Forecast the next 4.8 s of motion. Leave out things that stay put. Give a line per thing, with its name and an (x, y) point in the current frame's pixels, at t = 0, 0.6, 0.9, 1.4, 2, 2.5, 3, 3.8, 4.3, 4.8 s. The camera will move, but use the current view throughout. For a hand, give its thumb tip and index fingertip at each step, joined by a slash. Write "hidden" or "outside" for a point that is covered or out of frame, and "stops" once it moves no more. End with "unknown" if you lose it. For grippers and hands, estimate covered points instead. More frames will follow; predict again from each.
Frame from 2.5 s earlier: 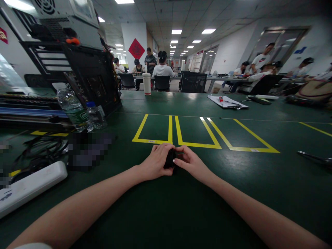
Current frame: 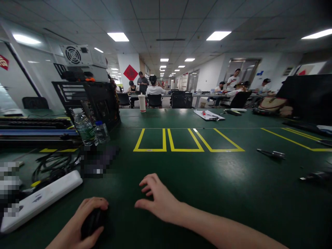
black computer mouse: (93, 222) (40, 237) (125, 179) (164, 154) (159, 167) stops
left hand: (101, 223)/(106, 208) (52, 237)/(62, 214) (129, 186)/(132, 173) (168, 161)/(167, 146) (161, 174)/(164, 158) stops
right hand: (138, 207)/(140, 185) (191, 166)/(190, 164) (172, 169)/(170, 168) (166, 152)/(166, 149) (164, 169)/(162, 161) (163, 172)/(162, 165) (162, 173)/(162, 166) (163, 174)/(161, 162) stops

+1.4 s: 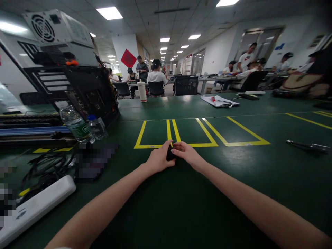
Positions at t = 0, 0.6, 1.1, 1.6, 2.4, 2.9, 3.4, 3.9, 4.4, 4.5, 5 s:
black computer mouse: (170, 154) (165, 172) stops
left hand: (175, 162)/(174, 143) (167, 181)/(171, 161) (168, 186)/(171, 162) stops
right hand: (173, 152)/(172, 147) (171, 177)/(168, 166) (170, 182)/(169, 171) (170, 182)/(169, 171) (171, 183)/(168, 167) (171, 183)/(167, 170) (169, 181)/(167, 167) (169, 181)/(167, 167) (171, 181)/(167, 170) (170, 180)/(167, 167) (171, 182)/(167, 171)

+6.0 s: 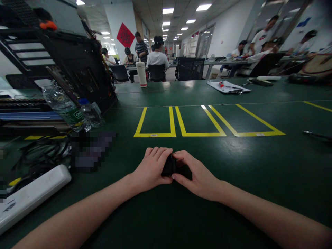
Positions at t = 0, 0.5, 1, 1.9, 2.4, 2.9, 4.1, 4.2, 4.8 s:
right hand: (176, 177)/(171, 159) (175, 174)/(172, 158) (175, 169)/(172, 157) (176, 173)/(172, 160) stops

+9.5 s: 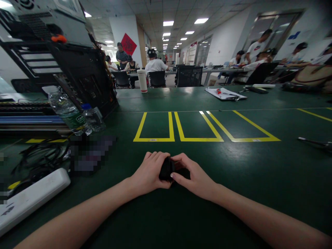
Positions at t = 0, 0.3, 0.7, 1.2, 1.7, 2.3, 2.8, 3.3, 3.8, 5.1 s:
black computer mouse: (167, 169) (166, 170) (167, 170) (167, 170) (167, 170) (167, 169) (167, 169) (167, 170) (169, 164) outside
left hand: (171, 182)/(173, 158) (171, 181)/(173, 158) (170, 182)/(173, 158) (171, 182)/(174, 158) (171, 182)/(173, 158) (171, 182)/(174, 159) (171, 182)/(173, 158) (171, 182)/(175, 156) (175, 176)/(172, 158) outside/(125, 225)
right hand: (174, 176)/(170, 164) (175, 175)/(172, 164) (174, 177)/(171, 165) (174, 176)/(171, 163) (174, 175)/(171, 162) (174, 174)/(170, 162) (175, 176)/(171, 162) (176, 178)/(172, 168) (180, 165)/(173, 157) outside/(121, 216)

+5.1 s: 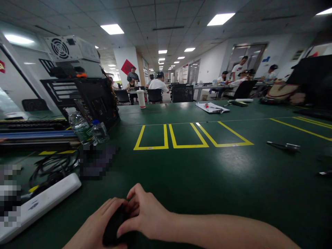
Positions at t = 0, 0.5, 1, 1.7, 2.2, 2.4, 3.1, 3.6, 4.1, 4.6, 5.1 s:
black computer mouse: (115, 225) (102, 223) (90, 221) (172, 164) (171, 165) stops
right hand: (117, 242)/(127, 200) (157, 175)/(156, 169) (186, 153)/(185, 153) (175, 171)/(174, 157) (174, 173)/(173, 162) (174, 170)/(174, 162) (175, 170)/(173, 161) (175, 169)/(173, 160) (175, 169)/(173, 163) (175, 172)/(173, 162) (176, 171)/(174, 162)

